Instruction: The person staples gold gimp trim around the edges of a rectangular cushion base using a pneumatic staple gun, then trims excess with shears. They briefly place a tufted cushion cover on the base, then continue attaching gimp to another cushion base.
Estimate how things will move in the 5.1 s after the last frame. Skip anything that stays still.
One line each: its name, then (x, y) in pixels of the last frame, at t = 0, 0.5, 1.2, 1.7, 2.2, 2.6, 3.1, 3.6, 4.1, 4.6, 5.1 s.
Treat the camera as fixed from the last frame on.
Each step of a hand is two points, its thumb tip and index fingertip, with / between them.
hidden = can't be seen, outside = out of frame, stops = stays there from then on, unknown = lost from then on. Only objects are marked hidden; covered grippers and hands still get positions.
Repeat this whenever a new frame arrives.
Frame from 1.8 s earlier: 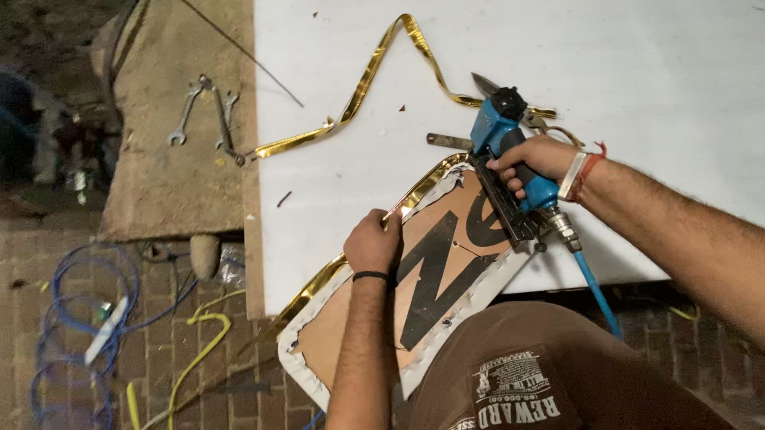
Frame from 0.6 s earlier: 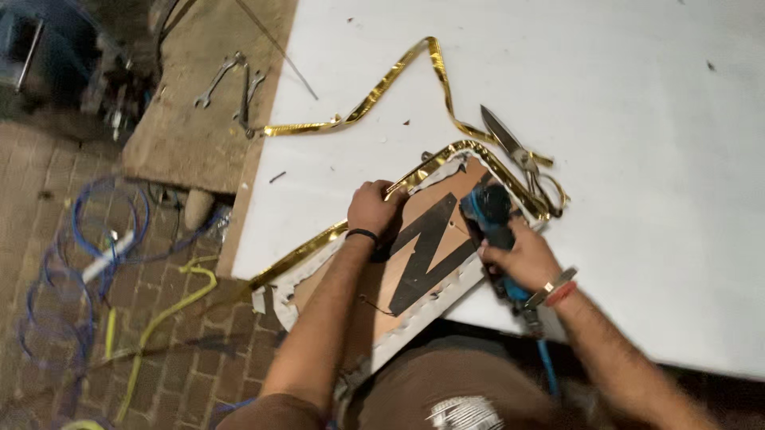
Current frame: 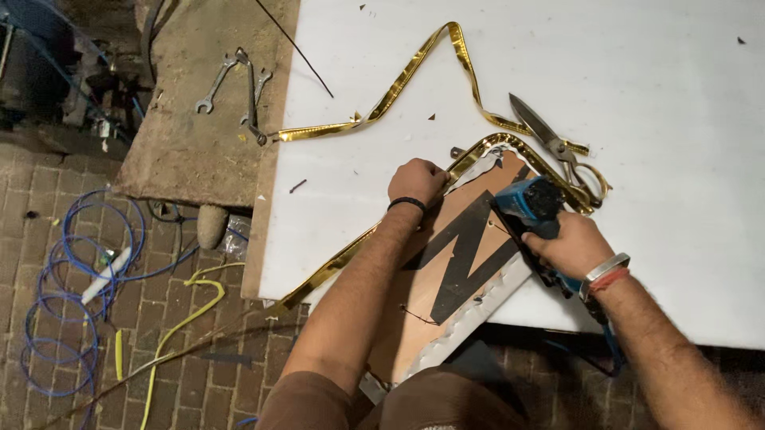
blue pneumatic staple gun: (540, 225) (524, 168) (504, 170) (467, 202) (437, 222) (417, 230) (394, 233) (366, 246) (341, 270) (440, 254) (445, 263)
rectangular wooden cushion base: (445, 257) (431, 274) (424, 261) (424, 261) (424, 261) (424, 261) (424, 261) (424, 261) (424, 261) (424, 261) (440, 265)
long gold gimp trim: (447, 178) (455, 177) (439, 192) (424, 201) (401, 216) (382, 228) (356, 239) (350, 247) (341, 253) (341, 241) (342, 232)
left hand: (446, 174)/(440, 178) (456, 176)/(441, 179) (432, 192)/(432, 188) (416, 205)/(410, 208) (392, 220)/(387, 221) (368, 233)/(368, 232) (340, 243)/(336, 246) (343, 245)/(338, 248) (337, 251)/(333, 252) (328, 245)/(330, 245) (324, 232)/(327, 234)
right hand: (526, 239)/(541, 239) (512, 175)/(520, 179) (494, 176)/(506, 180) (464, 206)/(481, 208) (436, 226)/(445, 219) (416, 235)/(431, 231) (399, 239)/(418, 240) (378, 251)/(399, 250) (356, 274)/(380, 266) (456, 268)/(462, 216) (571, 187)/(568, 173)

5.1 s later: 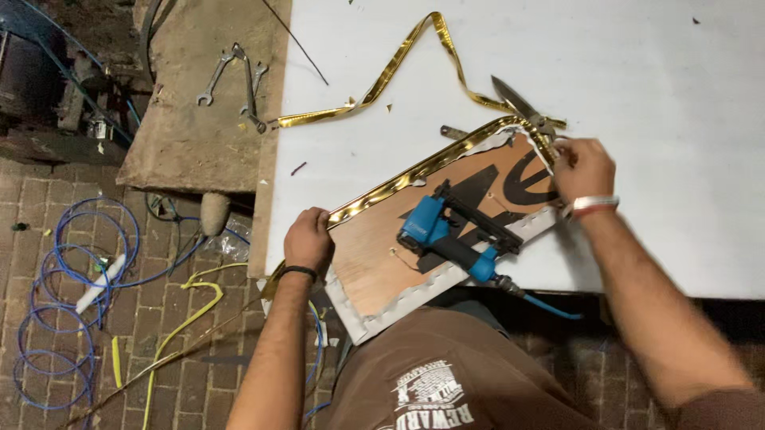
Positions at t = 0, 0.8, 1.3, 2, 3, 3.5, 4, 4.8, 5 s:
rectangular wooden cushion base: (436, 227) (423, 215) stops
long gold gimp trim: (341, 215) (295, 225) (329, 213) (323, 226) (310, 232) (303, 235) (299, 241) stops
large metal shears: (538, 124) (542, 105) (375, 295) (326, 266) (319, 260) (316, 265) (310, 268) (311, 259) (310, 257)
left hand: (325, 215)/(326, 218) (278, 228)/(277, 231) (303, 211)/(303, 215) (307, 226)/(306, 227) (297, 237)/(295, 241) (289, 240)/(290, 237) (285, 245)/(273, 240) stops
right hand: (552, 161)/(548, 149) (543, 132)/(566, 128) (417, 299)/(420, 319) (352, 267)/(363, 292) (345, 276)/(364, 294) (346, 277)/(367, 291) (341, 286)/(362, 293) (343, 274)/(365, 288) (338, 270)/(360, 283)

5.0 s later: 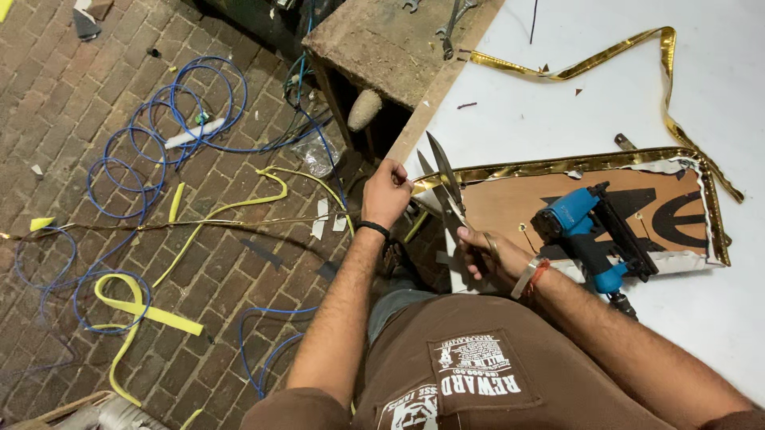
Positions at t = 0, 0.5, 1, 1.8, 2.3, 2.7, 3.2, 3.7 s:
blue pneumatic staple gun: (591, 236) (591, 236) (591, 236) (598, 224) (510, 168) (510, 154) (487, 153) (481, 159)
long gold gimp trim: (423, 184) (420, 185) (456, 179) (466, 181) (470, 177) (458, 179) stops
large metal shears: (454, 203) (480, 227) (558, 90) (548, 93) stops
left hand: (410, 183)/(399, 175) (402, 184)/(401, 176) (447, 173)/(442, 171) (460, 175)/(452, 178) (465, 169)/(456, 173) (450, 178)/(444, 180) stops
right hand: (461, 229)/(467, 252) (515, 264)/(516, 262) (523, 106)/(523, 121) (569, 244)/(601, 219) (504, 191)/(510, 195) (507, 186)/(514, 188) (495, 185)/(505, 187) (495, 185)/(502, 185)

